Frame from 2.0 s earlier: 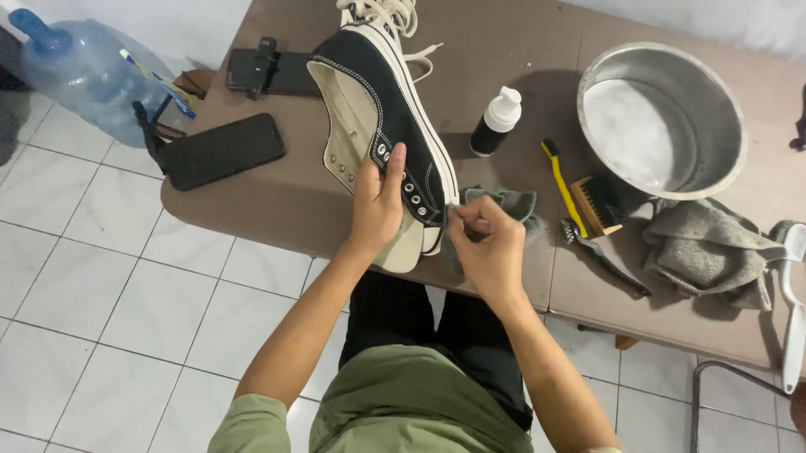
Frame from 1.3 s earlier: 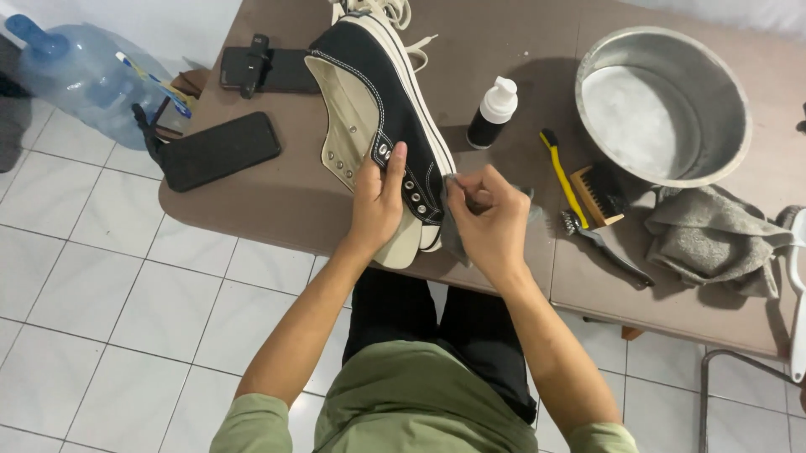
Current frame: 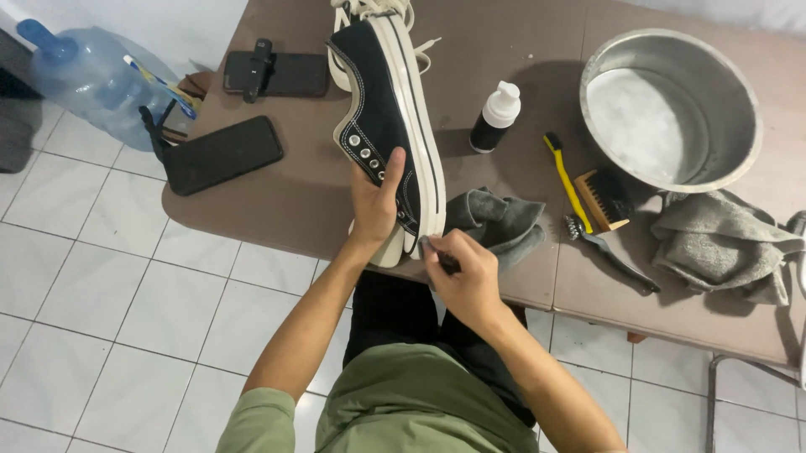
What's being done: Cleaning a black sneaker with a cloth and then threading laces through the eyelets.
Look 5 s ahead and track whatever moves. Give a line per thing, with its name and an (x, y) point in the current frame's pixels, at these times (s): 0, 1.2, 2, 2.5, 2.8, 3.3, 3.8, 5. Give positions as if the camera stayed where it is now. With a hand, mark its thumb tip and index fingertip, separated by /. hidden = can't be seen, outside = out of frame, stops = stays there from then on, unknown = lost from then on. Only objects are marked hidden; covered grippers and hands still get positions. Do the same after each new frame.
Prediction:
black unlaced sneaker: (390, 132) (395, 139) (409, 157) (395, 160) (408, 176) (411, 176) (420, 177) (418, 166)
dark gray cloth: (496, 226) (485, 239) (499, 254) (509, 245) (517, 229) (511, 194) (548, 252) (497, 224)
left hand: (403, 147)/(394, 129) (418, 144)/(418, 164) (456, 168)/(402, 115) (448, 176)/(404, 136) (454, 181)/(415, 145) (461, 177)/(423, 145) (457, 298)/(430, 163) (440, 174)/(435, 201)
right hand: (428, 246)/(430, 248) (496, 231)/(500, 232) (515, 226)/(513, 201) (536, 254)/(542, 248) (527, 231)/(538, 222) (510, 207)/(511, 212) (572, 256)/(584, 267) (500, 199)/(498, 202)

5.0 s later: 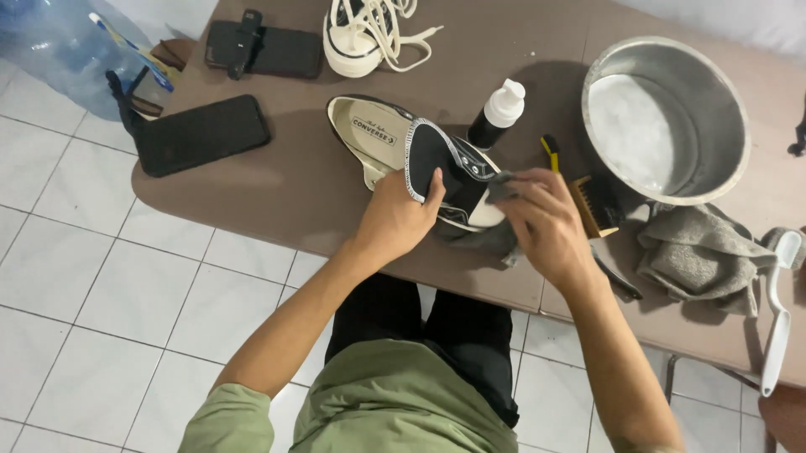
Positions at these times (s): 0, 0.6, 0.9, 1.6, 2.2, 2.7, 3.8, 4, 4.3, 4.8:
dark gray cloth: (494, 226) (504, 223) (506, 222) (512, 223) (510, 227) (501, 228) (506, 229) (505, 232) (501, 233) (492, 234)
left hand: (438, 171)/(430, 199) (443, 168)/(433, 180) (445, 164)/(434, 173) (449, 181)/(443, 170) (471, 188)/(450, 166) (459, 191)/(452, 171) (450, 201)/(449, 169) stops
right hand: (498, 202)/(496, 204) (509, 189)/(507, 190) (509, 187)/(511, 184) (505, 188)/(507, 188) (504, 192)/(505, 190) (495, 207)/(495, 207) (498, 197)/(497, 198) (497, 200)/(497, 203) (501, 206)/(500, 209) (486, 231)/(491, 234)

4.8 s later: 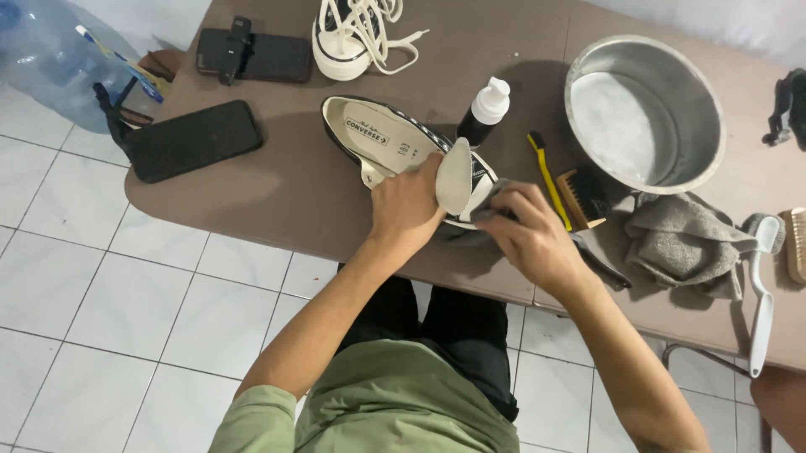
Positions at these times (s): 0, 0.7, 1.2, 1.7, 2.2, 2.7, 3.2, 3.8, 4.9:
dark gray cloth: (485, 226) (488, 222) (504, 226) (486, 214) (514, 218) (501, 237) (495, 241) (486, 252) (472, 255)
left hand: (439, 193)/(441, 164) (436, 192)/(440, 165) (438, 189)/(444, 166) (437, 190)/(442, 164) (447, 195)/(439, 169) (455, 193)/(427, 182) (452, 194)/(426, 183) (432, 201)/(439, 168) (434, 199)/(441, 163)
right hand: (478, 223)/(483, 226) (488, 209)/(485, 212) (505, 204)/(504, 207) (477, 219)/(478, 220) (519, 181)/(519, 177) (497, 189)/(502, 179) (494, 185)/(496, 177) (506, 211)/(508, 214) (482, 222)/(482, 223)

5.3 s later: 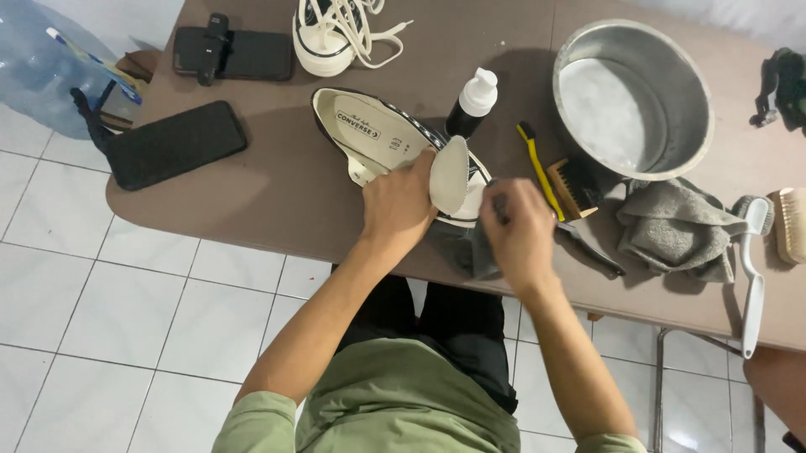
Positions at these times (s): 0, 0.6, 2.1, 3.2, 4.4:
black unlaced sneaker: (402, 155) (406, 154) (409, 151) (396, 93) (410, 115)
dark gray cloth: (472, 245) (502, 231) (512, 229) (483, 254) (483, 254)
wooden brush with black bristles: (574, 187) (574, 187) (574, 187) (583, 187) (389, 261)
left hand: (426, 189)/(433, 156) (428, 183)/(434, 149) (431, 173)/(436, 157) (362, 48)/(379, 61) (349, 122)/(360, 73)
right hand: (487, 194)/(490, 193) (432, 255)/(429, 253) (429, 226)/(427, 234) (566, 204)/(599, 184) (385, 271)/(411, 245)

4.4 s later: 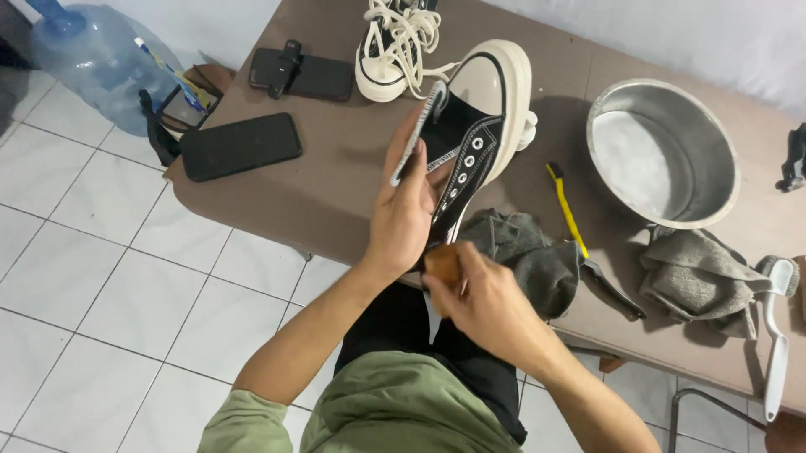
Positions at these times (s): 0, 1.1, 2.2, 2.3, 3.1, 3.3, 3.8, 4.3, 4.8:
black unlaced sneaker: (463, 145) (459, 134) (506, 271) (507, 267) (460, 134) (443, 138) (403, 114) (399, 110) (394, 150)
wooden brush with black bristles: (441, 264) (495, 209) (515, 213) (523, 203) (589, 138) (548, 94) (468, 185) (459, 189) (483, 187)
left hand: (411, 145)/(424, 105) (404, 150)/(457, 135) (489, 398)/(542, 335) (486, 409)/(545, 339) (473, 159)/(485, 132) (462, 166)/(475, 142) (395, 145)/(410, 120) (384, 151)/(399, 128) (394, 180)/(388, 122)
right hand: (420, 282)/(446, 261) (497, 207)/(515, 183) (545, 216)/(507, 207) (552, 218)/(519, 207) (628, 122)/(617, 104) (551, 65)/(571, 65) (452, 179)/(489, 182) (446, 180)/(479, 180) (466, 181)/(497, 166)

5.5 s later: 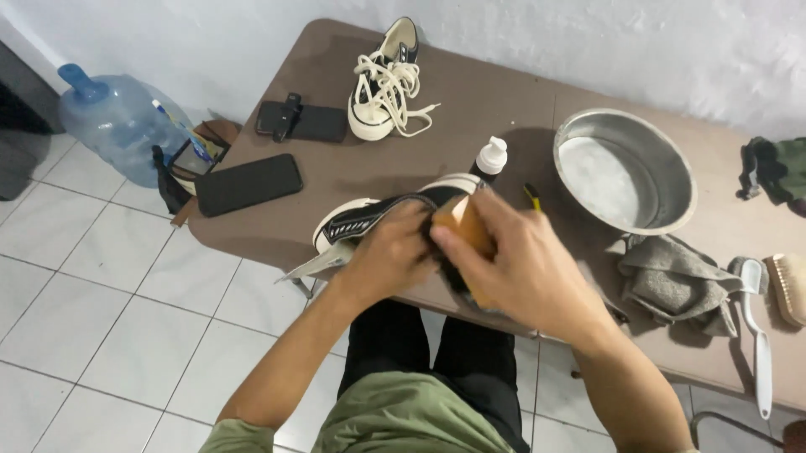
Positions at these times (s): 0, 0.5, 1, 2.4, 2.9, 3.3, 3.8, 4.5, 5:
black unlaced sneaker: (384, 220) (418, 198) (406, 189) (383, 152) (355, 175) (401, 202) (422, 219) stops
dark gray cloth: (501, 270) (501, 270) (501, 270) (431, 177) (470, 160) (480, 157) (490, 166) stops
wooden brush with black bristles: (463, 242) (580, 196) (749, 283) (711, 297) stops
white shoelace: (390, 91) (390, 91) (390, 91) (390, 91) (390, 91) (390, 91) (390, 91) (401, 81) (423, 266)
left hand: (445, 243)/(440, 237) (468, 213)/(474, 204) (444, 160)/(454, 120) (387, 149)/(381, 147) (373, 165)/(369, 158) (428, 196)/(427, 182) (415, 197)/(426, 181) (411, 106)/(417, 90) (351, 333)/(366, 316)
right hand: (438, 236)/(481, 247) (597, 169)/(588, 185) (769, 283)/(765, 293) (418, 213)/(404, 195) (477, 177)/(479, 166) (481, 197)/(486, 177) (517, 240)/(526, 213) (498, 226)/(484, 229) (465, 163)/(454, 172)

